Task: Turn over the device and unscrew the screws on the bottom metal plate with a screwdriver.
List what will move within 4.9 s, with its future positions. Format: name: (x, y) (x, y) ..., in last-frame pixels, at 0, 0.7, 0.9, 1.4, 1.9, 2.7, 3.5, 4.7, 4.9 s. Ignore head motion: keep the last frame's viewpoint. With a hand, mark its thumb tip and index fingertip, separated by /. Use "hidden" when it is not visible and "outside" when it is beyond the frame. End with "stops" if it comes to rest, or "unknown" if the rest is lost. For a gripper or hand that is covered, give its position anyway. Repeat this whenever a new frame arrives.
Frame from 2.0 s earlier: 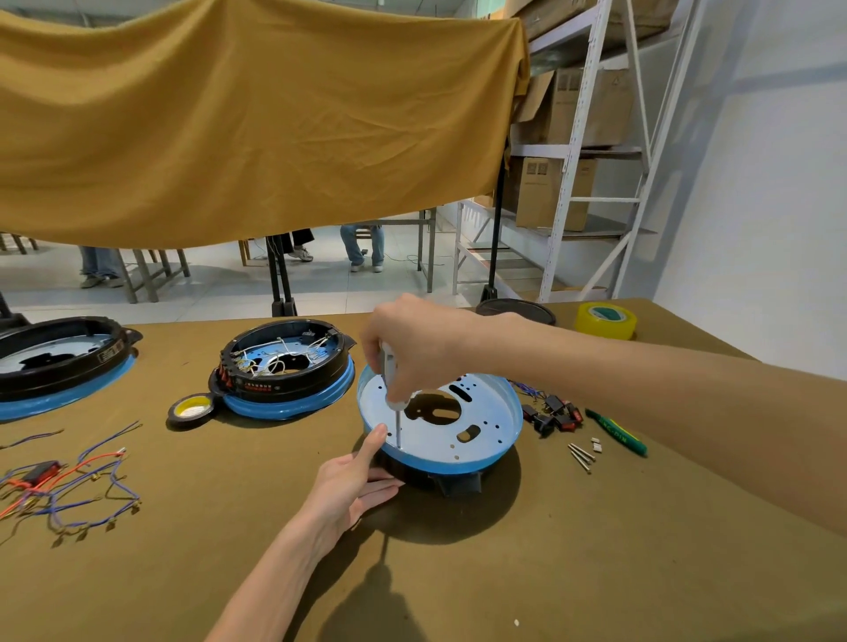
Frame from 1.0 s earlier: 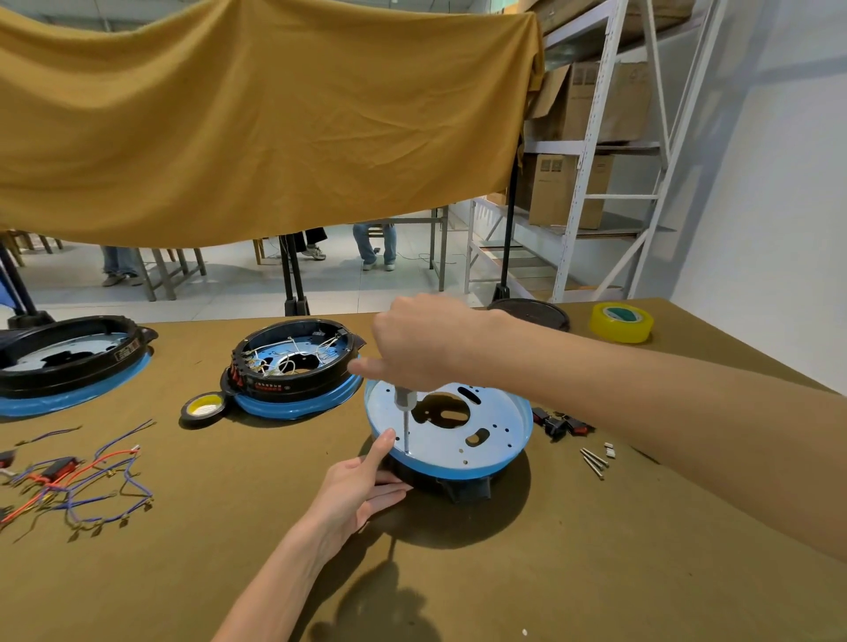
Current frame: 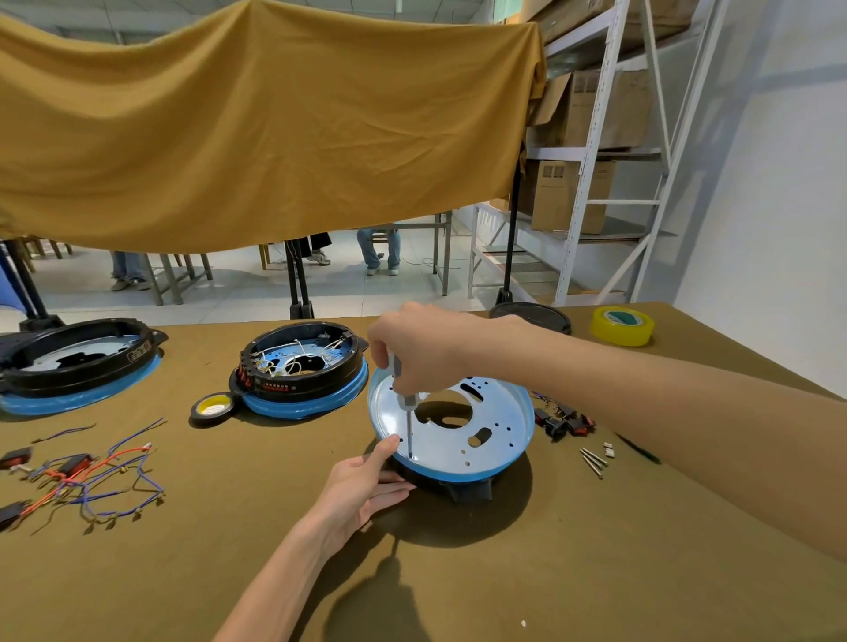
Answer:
grey and white screwdriver: (408, 401) (411, 406) (414, 408) (424, 406) (408, 398) (410, 396) (539, 372) hidden hidden
round blue metal plate: (451, 420) (454, 419) (453, 417) (452, 416) (452, 418) (452, 418) (443, 393) (440, 410) (439, 410)
black plastic ring housing: (451, 474) (453, 475) (452, 474) (452, 473) (452, 473) (452, 473) (440, 459) (439, 474) (439, 474)
right hand: (398, 378)/(390, 362) (390, 380)/(403, 373) (384, 390)/(401, 365) (394, 373)/(415, 362) (410, 389)/(388, 367) (402, 396)/(391, 359) (537, 369)/(558, 392) (402, 450)/(394, 447) (403, 447)/(395, 447)

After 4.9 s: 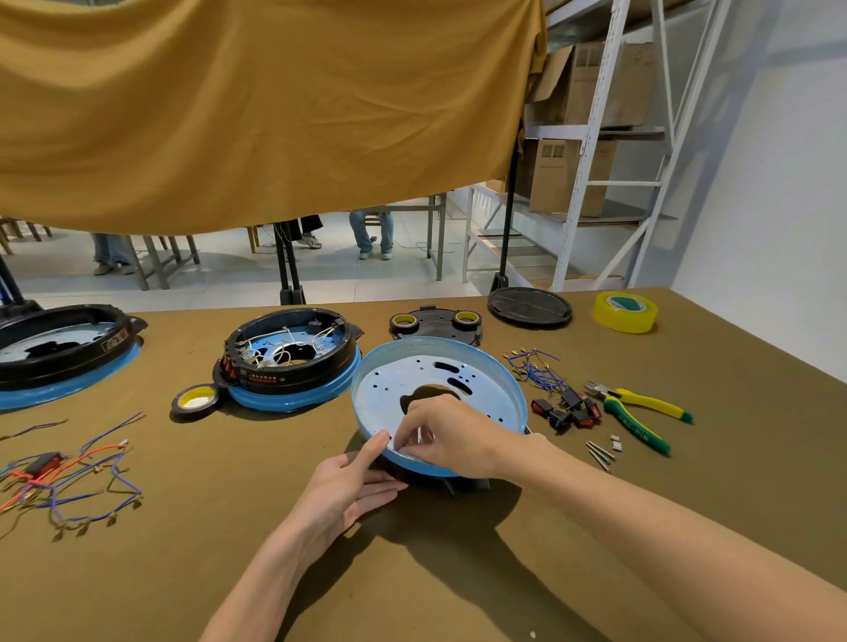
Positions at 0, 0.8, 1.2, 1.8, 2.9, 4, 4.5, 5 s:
round blue metal plate: (439, 404) (445, 402) (446, 402) (437, 410) (434, 412) (433, 405) (423, 409) (422, 402)
black plastic ring housing: (439, 471) (436, 479) (439, 480) (435, 477) (434, 478) (437, 477) (430, 474) (426, 456)
long silver screw: hidden hidden hidden hidden hidden hidden (402, 417) (544, 410)
left hand: (392, 437)/(388, 455) (393, 449)/(384, 450) (393, 447)/(388, 450) (391, 446)/(385, 471) (388, 448)/(381, 472) (390, 459)/(377, 465) (391, 450)/(368, 466) (384, 479)/(370, 460)
right hand: (401, 444)/(392, 444) (400, 457)/(394, 449) (396, 456)/(396, 453) (396, 448)/(399, 452) (402, 449)/(388, 452) (401, 457)/(390, 453) (404, 410)/(418, 414) (535, 432)/(540, 435)

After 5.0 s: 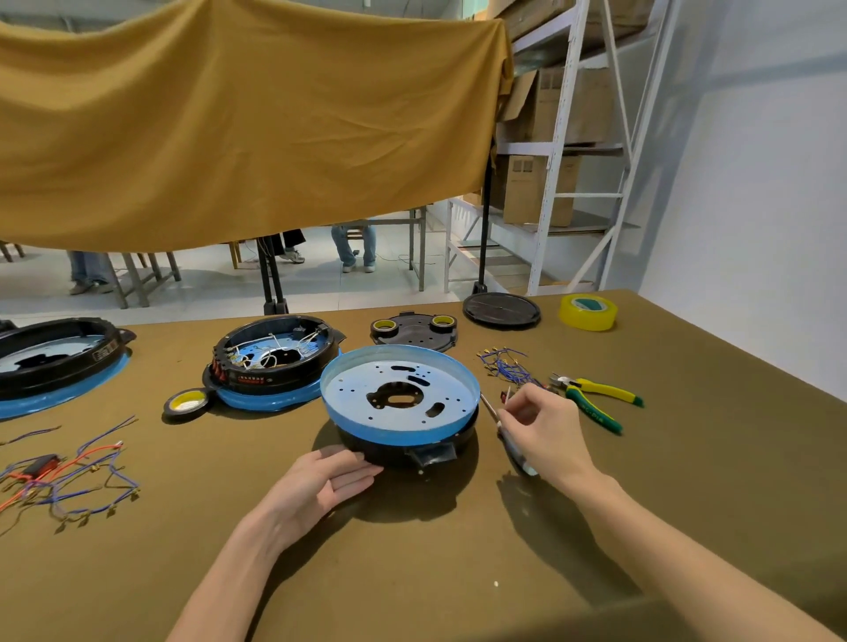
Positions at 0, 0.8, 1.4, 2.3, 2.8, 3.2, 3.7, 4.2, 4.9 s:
round blue metal plate: (400, 393) (402, 385) (409, 379) (400, 397) (401, 407) (404, 406) (408, 405) (396, 397) (536, 363)
black plastic ring housing: (404, 441) (405, 428) (400, 422) (395, 454) (401, 470) (419, 459) (422, 458) (409, 468) (388, 405)
left hand: (365, 461)/(354, 449) (366, 455)/(354, 431) (377, 445)/(358, 424) (345, 450)/(340, 452) (404, 460)/(392, 437) (426, 459)/(418, 448) (425, 467)/(421, 456) (399, 467)/(385, 432) (409, 448)/(406, 449)
right hand: (500, 415)/(503, 416) (524, 415)/(519, 399) (402, 451)/(388, 385) (400, 488)/(385, 425) (407, 440)/(398, 446) (539, 415)/(537, 410) (562, 415)/(563, 398) (446, 437)/(442, 424) (524, 404)/(539, 409)

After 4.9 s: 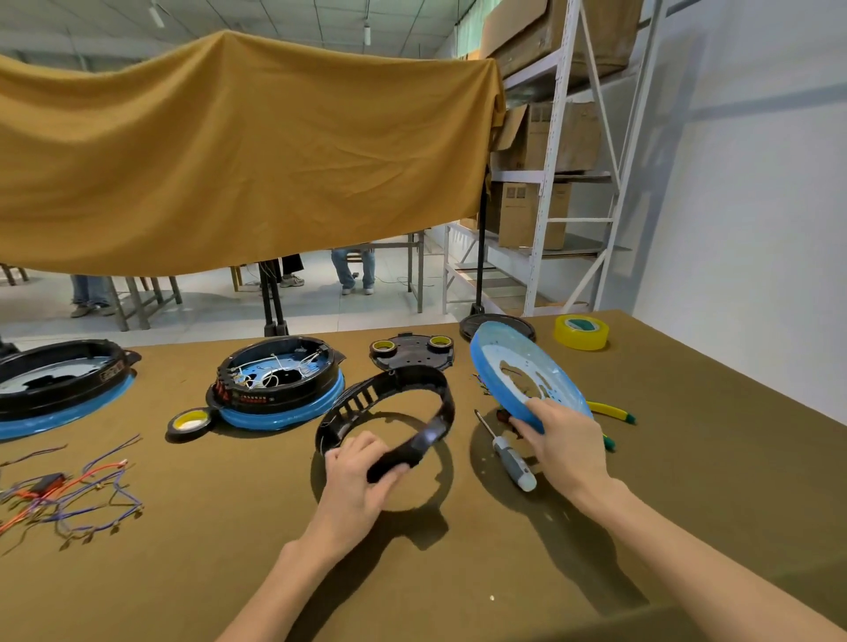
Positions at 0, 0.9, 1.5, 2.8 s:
round blue metal plate: (527, 380) (462, 383) (456, 340) (419, 468)
black plastic ring housing: (385, 421) (368, 433) (393, 403) (393, 403)
left hand: (406, 463)/(402, 464) (354, 445)/(351, 482) (367, 426)/(373, 443) (374, 491)/(346, 442)
right hand: (516, 420)/(530, 425) (455, 420)/(455, 402) (488, 349)/(485, 340) (529, 471)/(525, 438)

